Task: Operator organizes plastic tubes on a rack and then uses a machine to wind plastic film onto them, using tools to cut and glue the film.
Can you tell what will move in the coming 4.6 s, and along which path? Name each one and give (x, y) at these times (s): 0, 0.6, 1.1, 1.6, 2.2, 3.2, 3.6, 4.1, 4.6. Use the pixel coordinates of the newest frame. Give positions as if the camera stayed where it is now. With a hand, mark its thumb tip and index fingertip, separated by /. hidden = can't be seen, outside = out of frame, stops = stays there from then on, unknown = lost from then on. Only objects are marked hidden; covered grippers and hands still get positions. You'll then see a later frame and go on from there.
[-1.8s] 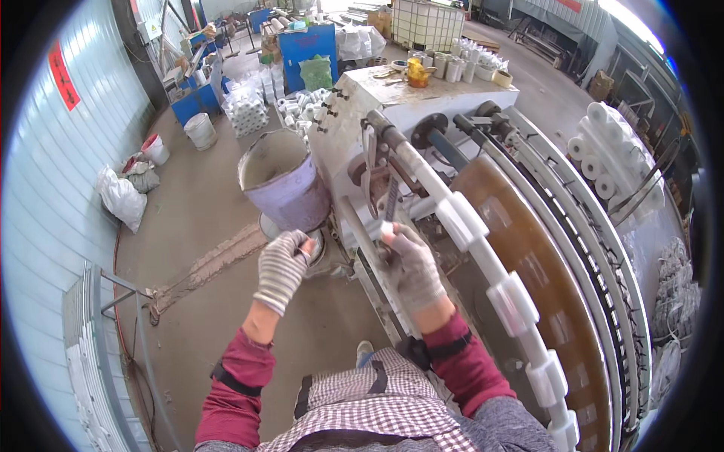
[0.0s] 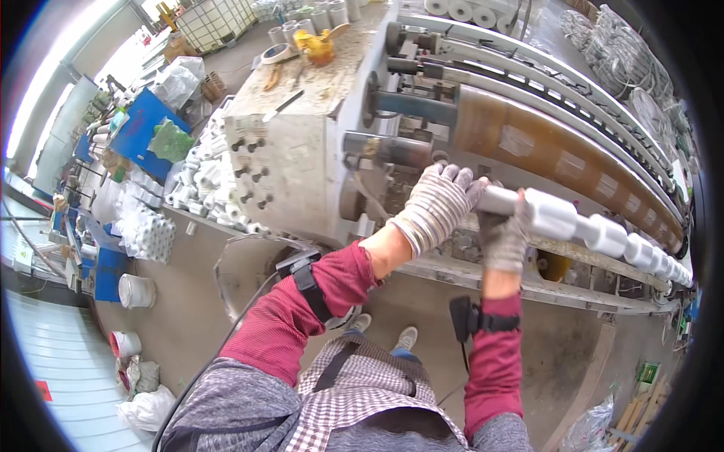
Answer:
steel winding shaft: (584, 227) (587, 329) (587, 329) (587, 329) (587, 329) (587, 329) (587, 329) (587, 329) (615, 328)
small plastic film roll: (551, 215) (551, 215) (551, 215) (445, 357) (219, 283) hidden hidden hidden hidden
small plastic film roll: (605, 235) (605, 235) (605, 235) (544, 342) hidden hidden hidden hidden hidden
small plastic film roll: (638, 251) (638, 251) (638, 251) (611, 329) (262, 274) hidden hidden hidden hidden
small plastic film roll: (656, 261) (656, 261) (656, 261) (656, 261) (656, 261) (656, 261) (656, 261) (656, 261) (631, 324)
small plastic film roll: (669, 268) (669, 268) (669, 268) (669, 268) (669, 268) (669, 268) (669, 268) (669, 268) (648, 314)
small plastic film roll: (678, 272) (678, 272) (678, 272) (678, 272) (678, 272) (678, 272) (678, 272) (678, 272) (661, 306)
left hand: (457, 200)/(479, 179) (247, 104)/(242, 88) (326, 260)/(334, 208) (382, 367)/(424, 320) (211, 294)/(212, 269) (368, 319)/(397, 275) (400, 324)/(409, 312) (450, 322)/(457, 314) (528, 348)/(524, 356)
right hand: (520, 195)/(510, 188) (270, 296)/(290, 264) (619, 368)/(602, 345) (621, 339)/(606, 315) (255, 290)/(280, 270) (466, 383)/(464, 364) (638, 356)/(635, 347) (683, 323)/(677, 323) (688, 284)/(687, 280)

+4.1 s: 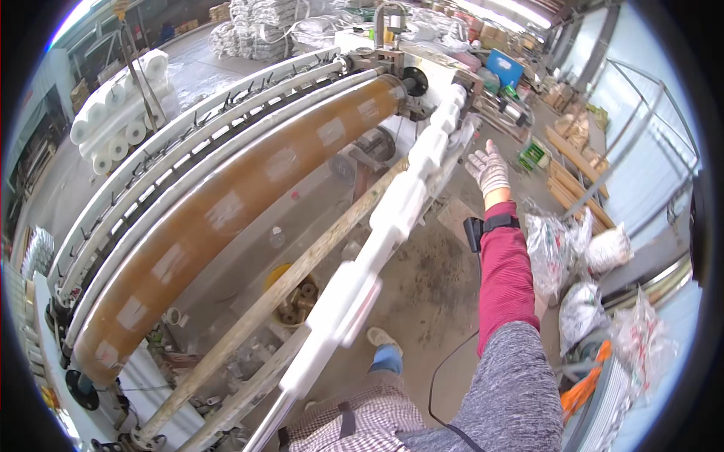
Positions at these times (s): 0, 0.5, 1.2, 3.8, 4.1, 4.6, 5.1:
steel winding shaft: (373, 254) (380, 315) (257, 362) (308, 369) (308, 369) (271, 449) hidden
small plastic film roll: (345, 303) (339, 353) outside hidden hidden hidden hidden
small plastic film roll: (399, 207) (407, 243) outside hidden hidden hidden hidden
small plastic film roll: (428, 151) (440, 171) (270, 357) hidden hidden hidden hidden
small plastic film roll: (445, 120) (450, 126) (338, 270) (338, 270) (338, 270) (342, 365) outside
small plastic film roll: (452, 103) (452, 104) (317, 332) (317, 332) (317, 332) (374, 290) outside
small plastic film roll: (457, 92) (452, 92) (359, 262) (359, 262) (359, 262) (393, 232) outside
right hand: (489, 139)/(483, 146) (453, 94)/(449, 92) (338, 343)/(311, 350) outside outside/(409, 426) (414, 200)/(396, 197) outside

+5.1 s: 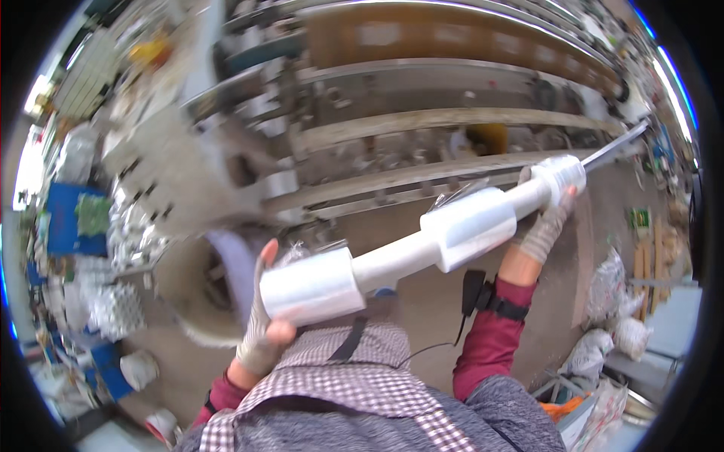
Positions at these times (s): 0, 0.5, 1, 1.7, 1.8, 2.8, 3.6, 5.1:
small plastic film roll: (311, 287) (202, 294) (121, 195) hidden hidden hidden hidden hidden
small plastic film roll: (558, 180) (174, 298) (103, 211) hidden hidden hidden hidden hidden
left hand: (293, 335)/(274, 246) (161, 318)/(153, 295) (100, 240)/(113, 227) outside outside outside outside (237, 424)/(238, 420)
right hand: (578, 186)/(563, 166) (187, 305)/(208, 268) (101, 214)/(124, 201) (233, 445)/(237, 440) outside outside outside outside

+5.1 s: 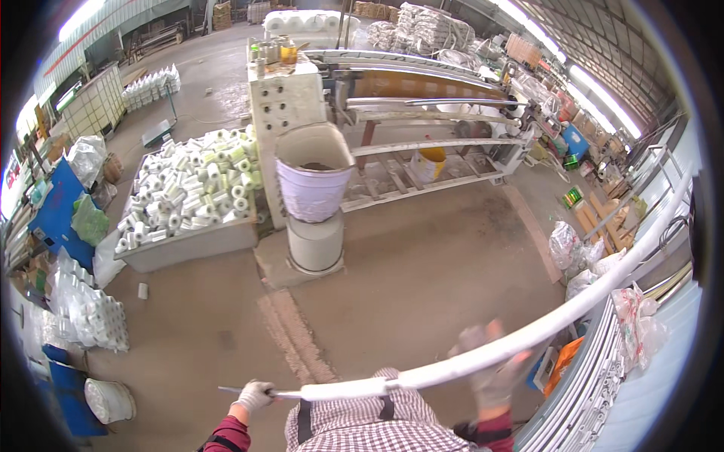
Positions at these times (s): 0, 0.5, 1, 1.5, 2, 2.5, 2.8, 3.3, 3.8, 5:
long steel rod: (390, 384) (267, 290) (166, 234) (171, 202) (214, 134) (273, 122) (236, 106) (251, 290) outside outside
long white tube of cores: (498, 350) (353, 272) (229, 198) (224, 177) (247, 93) (409, 70) hidden hidden hidden hidden
left hand: (275, 397)/(275, 392) (135, 383)/(137, 381) (92, 318)/(94, 316) (97, 285)/(100, 282) (156, 209)/(158, 204) (144, 215)/(149, 212) (157, 211)/(151, 217) (80, 387)/(113, 394) unknown
right hand: (530, 346)/(497, 331) (389, 204)/(369, 208) (197, 214)/(197, 219) (213, 184)/(212, 193) (148, 196)/(150, 194) (334, 114)/(331, 117) (205, 195)/(211, 186) (209, 356)/(220, 360) outside outside

